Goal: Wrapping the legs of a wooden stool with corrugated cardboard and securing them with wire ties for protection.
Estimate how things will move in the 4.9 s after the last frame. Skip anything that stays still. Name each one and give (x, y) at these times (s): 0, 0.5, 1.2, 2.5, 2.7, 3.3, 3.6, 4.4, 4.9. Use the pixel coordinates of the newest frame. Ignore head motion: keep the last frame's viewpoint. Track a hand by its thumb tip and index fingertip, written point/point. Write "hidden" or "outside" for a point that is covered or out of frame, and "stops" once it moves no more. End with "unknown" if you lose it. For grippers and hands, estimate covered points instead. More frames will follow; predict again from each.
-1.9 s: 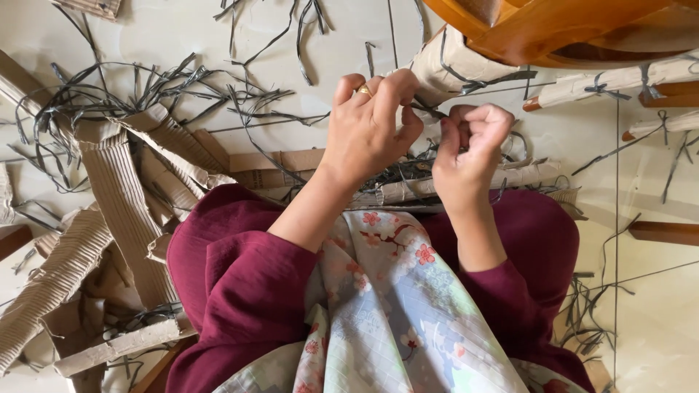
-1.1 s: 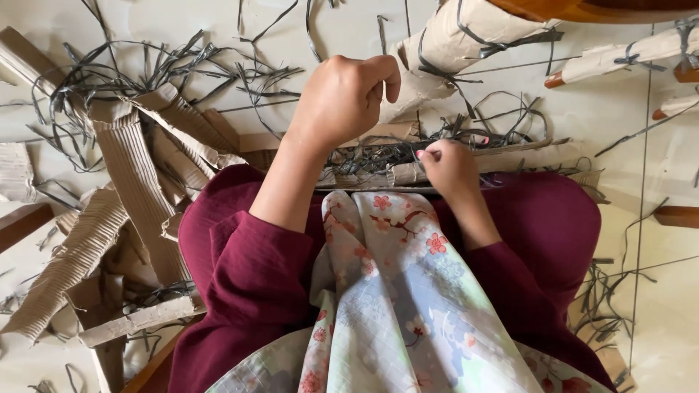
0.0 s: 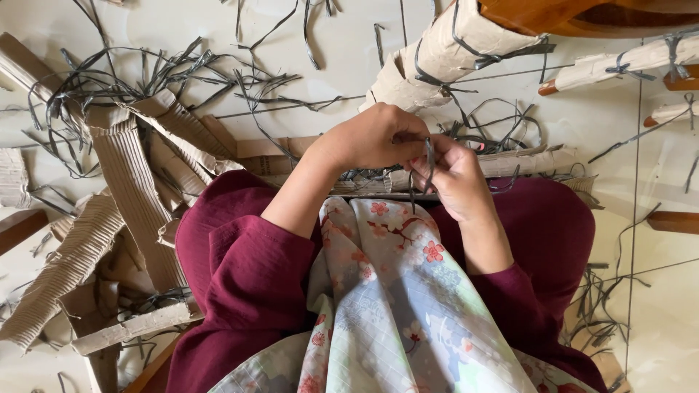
dark grey plastic tie strip: (429, 162) (465, 161) (434, 113) (383, 46) (375, 60) (393, 79) (394, 88) (441, 99) (423, 112)
left hand: (422, 149)/(425, 153) (386, 98)/(386, 80) (401, 93)/(401, 72) (353, 61)/(363, 30) (386, 79)/(366, 53) (400, 101)/(405, 91) (403, 104)/(409, 110) (420, 102)/(440, 96) (426, 97)/(435, 89)
right hand: (411, 156)/(413, 147) (469, 153)/(469, 159) (432, 127)/(433, 118) (435, 93)/(435, 72) (434, 88)/(431, 75) (438, 98)/(430, 91) (442, 102)/(437, 99) (457, 111)/(452, 103) (429, 119)/(424, 120)

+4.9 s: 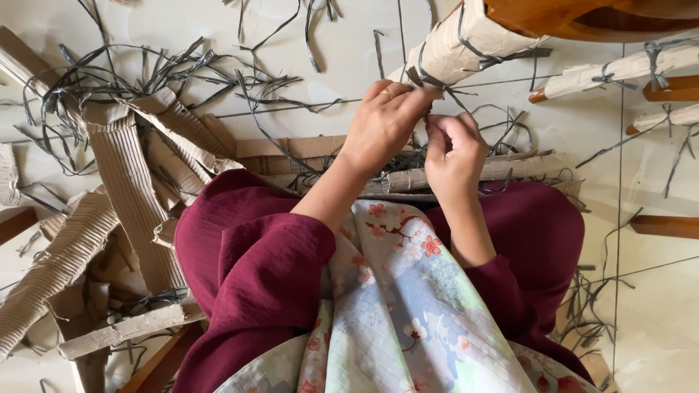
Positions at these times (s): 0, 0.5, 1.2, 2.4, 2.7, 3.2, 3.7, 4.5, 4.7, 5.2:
dark grey plastic tie strip: (427, 112) (431, 114) (436, 96) (431, 104) (432, 107) (420, 99) (425, 110) (435, 108) (429, 112) (428, 117)
left hand: (430, 98)/(440, 90) (425, 101)/(430, 94) (426, 107)/(427, 95) (420, 121)/(426, 113) (420, 120)/(421, 106) (394, 109)/(380, 101) (412, 106)/(377, 109) (420, 90)/(387, 103) (419, 91)/(397, 93) (430, 105)/(427, 107)
right hand: (432, 120)/(427, 121) (434, 125)/(428, 125) (441, 110)/(442, 111) (433, 111)/(428, 115) (441, 114)/(435, 112) (455, 108)/(451, 101) (431, 124)/(423, 120) (435, 133)/(423, 128) (429, 137)/(416, 136) (425, 142)/(412, 144)

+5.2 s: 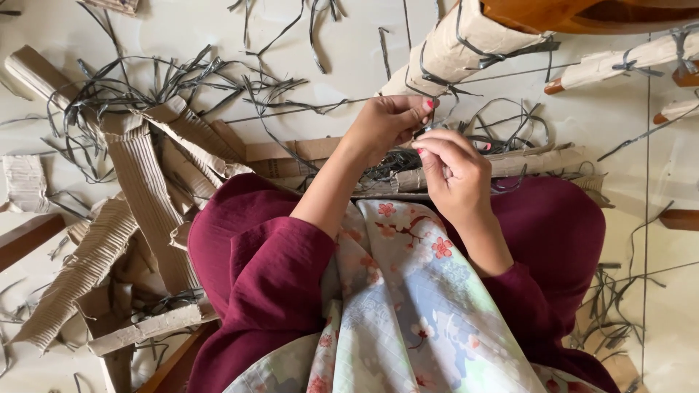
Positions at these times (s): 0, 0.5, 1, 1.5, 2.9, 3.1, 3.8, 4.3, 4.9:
dark grey plastic tie strip: (428, 118) (436, 102) (424, 97) (425, 93) (430, 98) (423, 99) (424, 98) (430, 96) (430, 96)
left hand: (431, 105)/(429, 107) (428, 103)/(428, 105) (418, 103)/(422, 102) (404, 112)/(416, 104) (426, 104)/(428, 101) (417, 99)/(424, 98) (415, 98)/(401, 71) (410, 121)/(409, 58) (422, 112)/(397, 81)
right hand: (424, 144)/(411, 147) (456, 126)/(454, 100) (441, 100)/(441, 98) (445, 96)/(445, 90) (442, 110)/(434, 103) (435, 103)/(430, 105) (435, 105)/(429, 100) (435, 105)/(427, 104) (438, 103)/(433, 99)

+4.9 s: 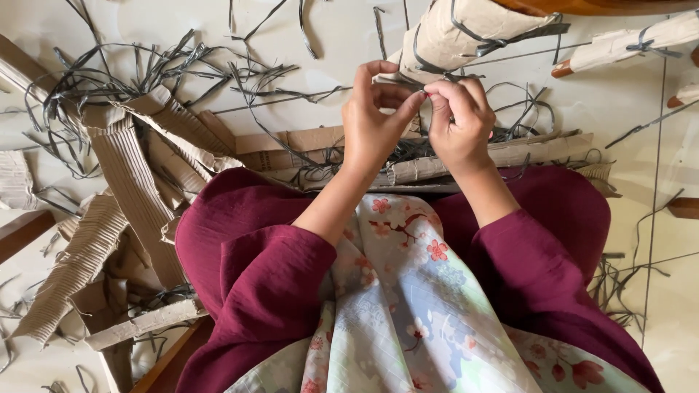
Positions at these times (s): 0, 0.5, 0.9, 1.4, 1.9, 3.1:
left hand: (419, 100)/(392, 68) (412, 101)/(382, 89) (402, 99)/(372, 87) (381, 117)/(365, 80) (395, 121)/(379, 86) (418, 155)/(411, 155)
right hand: (436, 90)/(430, 86) (428, 96)/(426, 90) (445, 86)/(447, 90) (425, 98)/(439, 86) (384, 100)/(401, 86) (404, 158)/(415, 133)

